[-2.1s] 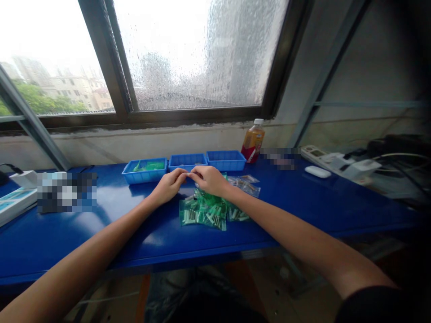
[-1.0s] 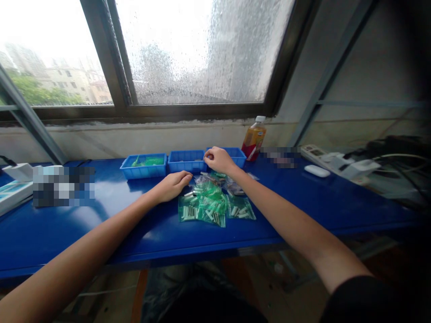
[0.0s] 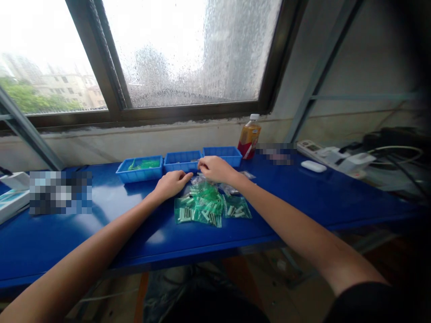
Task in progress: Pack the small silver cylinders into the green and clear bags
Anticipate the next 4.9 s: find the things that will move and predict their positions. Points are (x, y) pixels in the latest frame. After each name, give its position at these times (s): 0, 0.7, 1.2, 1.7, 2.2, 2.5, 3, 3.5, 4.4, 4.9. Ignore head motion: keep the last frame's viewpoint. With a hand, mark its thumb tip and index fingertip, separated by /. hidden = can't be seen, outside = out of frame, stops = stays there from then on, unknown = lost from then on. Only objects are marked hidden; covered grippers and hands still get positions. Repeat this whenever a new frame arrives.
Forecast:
small clear bag: hidden (190, 167) (183, 168) (224, 148) hidden hidden hidden hidden hidden hidden
small silver cylinder: hidden hidden hidden hidden (185, 171) (187, 169) (195, 157) (198, 159) hidden hidden
left hand: (193, 175)/(189, 181) (191, 173)/(191, 175) (179, 162)/(181, 163) (190, 184)/(196, 182) (184, 173)/(183, 171) (187, 171)/(187, 167) (186, 171)/(188, 171) (188, 184)/(194, 180) (188, 179)/(191, 174) (184, 169)/(185, 178)
right hand: (202, 167)/(199, 171) (188, 162)/(189, 173) (189, 169)/(186, 160) (218, 148)/(219, 146) (187, 179)/(185, 174) (188, 169)/(191, 175) (196, 161)/(196, 160) (200, 155)/(201, 154) (190, 176)/(194, 179) (190, 173)/(189, 171)

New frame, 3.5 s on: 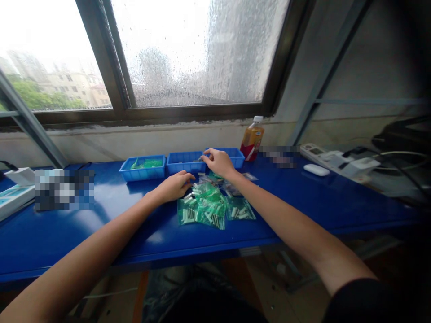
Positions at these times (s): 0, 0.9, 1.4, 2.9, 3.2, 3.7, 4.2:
small clear bag: hidden (191, 175) (189, 171) (191, 160) (190, 163) (183, 163) hidden
left hand: (190, 184)/(196, 180) (190, 179)/(194, 173) (187, 168)/(187, 177) (183, 162)/(181, 164) (192, 170)/(194, 174) (181, 161)/(181, 161) (193, 186)/(200, 183)
right hand: (203, 155)/(204, 155) (193, 175)/(197, 179) (193, 172)/(192, 171) (199, 154)/(199, 168) (191, 164)/(188, 167) (190, 163)/(188, 172) (221, 148)/(219, 141)

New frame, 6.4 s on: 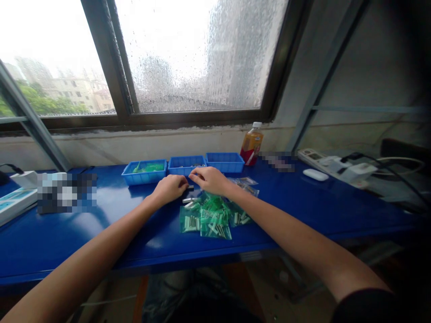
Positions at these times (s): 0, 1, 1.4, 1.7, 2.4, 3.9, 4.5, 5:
small silver cylinder: (189, 187) (190, 172) (207, 158) (203, 161) hidden hidden hidden hidden
small silver cylinder: hidden hidden (187, 197) (182, 191) (187, 179) (204, 162) hidden hidden
left hand: (186, 186)/(187, 187) (188, 173)/(188, 178) (190, 198)/(189, 195) (186, 195)/(188, 193) (185, 175)/(184, 185) (192, 197)/(196, 197) (189, 190)/(186, 192) (185, 183)/(183, 189)
right hand: (191, 175)/(191, 177) (191, 176)/(192, 172) (206, 157)/(206, 162) (204, 158)/(203, 159) (189, 181)/(189, 179) (204, 160)/(205, 162) (195, 169)/(197, 174) (188, 187)/(187, 178)

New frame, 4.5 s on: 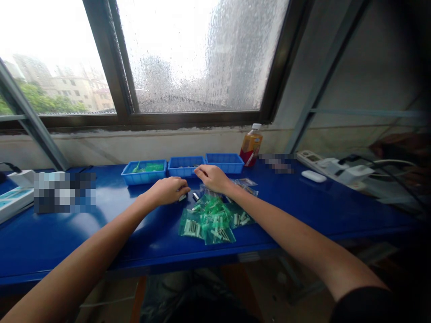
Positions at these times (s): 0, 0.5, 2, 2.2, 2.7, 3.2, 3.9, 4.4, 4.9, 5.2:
small silver cylinder: (182, 196) (183, 191) (201, 162) (206, 161) (203, 164) hidden hidden hidden hidden hidden
small silver cylinder: (196, 196) (196, 196) (196, 196) (196, 196) (197, 196) (189, 178) (191, 172) (208, 160) (206, 161) hidden
left hand: (189, 190)/(186, 192) (185, 183)/(183, 190) (191, 187)/(196, 186) (192, 197)/(198, 196) (193, 197)/(196, 195) (187, 178)/(185, 184) (189, 174)/(190, 175) (189, 195)/(196, 196) (203, 209)/(199, 204) (196, 199)/(193, 198)
right hand: (196, 169)/(197, 175) (188, 187)/(187, 178) (204, 161)/(204, 165) (209, 159)/(210, 162) (204, 160)/(206, 162) (193, 180)/(192, 175) (191, 176)/(193, 176) (208, 160)/(210, 162) (206, 159)/(207, 163) (199, 169)/(200, 171)

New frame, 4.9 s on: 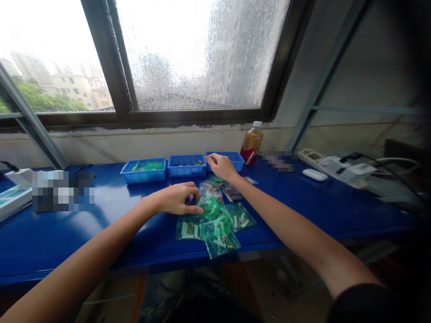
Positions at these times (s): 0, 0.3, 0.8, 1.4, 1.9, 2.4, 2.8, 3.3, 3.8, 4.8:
green bag of cylinders: (189, 228) (189, 228) (187, 219) (182, 209) (188, 168) (188, 169) (154, 146) (127, 158) (135, 167) hidden
green bag of cylinders: hidden hidden (189, 197) (189, 197) (189, 197) (189, 197) (189, 197) (189, 197) (187, 198) (189, 180)
left hand: (203, 208)/(199, 202) (196, 198)/(192, 197) (184, 185)/(182, 185) (184, 183)/(182, 183) (178, 168)/(181, 168) (185, 163)/(188, 173) (151, 149)/(150, 150) (128, 156)/(124, 153) (138, 162)/(134, 161) (189, 170)/(192, 172)
right hand: (206, 157)/(207, 161) (199, 168)/(199, 170) (189, 235)/(174, 209) (172, 221)/(169, 206) (194, 162)/(189, 177) (198, 171)/(190, 169) (194, 175)/(189, 174) (189, 181)/(187, 181) (183, 194)/(181, 193) (191, 180)/(189, 183)

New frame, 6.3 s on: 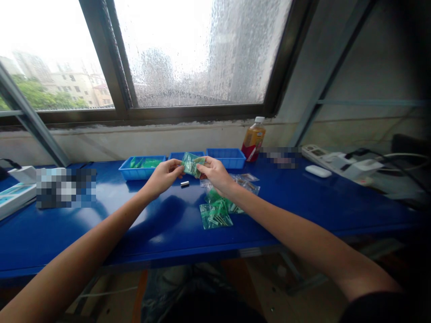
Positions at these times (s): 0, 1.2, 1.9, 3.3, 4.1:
green bag of cylinders: (192, 164) (191, 169) (130, 145) hidden hidden
green bag of cylinders: (215, 215) (215, 215) (215, 215) (196, 189) (188, 162)
left hand: (186, 167)/(186, 168) (190, 174)/(194, 169) (131, 146)/(128, 143) (153, 150)/(149, 150) (182, 167)/(187, 168)
right hand: (195, 165)/(195, 162) (195, 160)/(193, 172) (190, 175)/(183, 175) (198, 190)/(198, 185) (189, 154)/(191, 169)

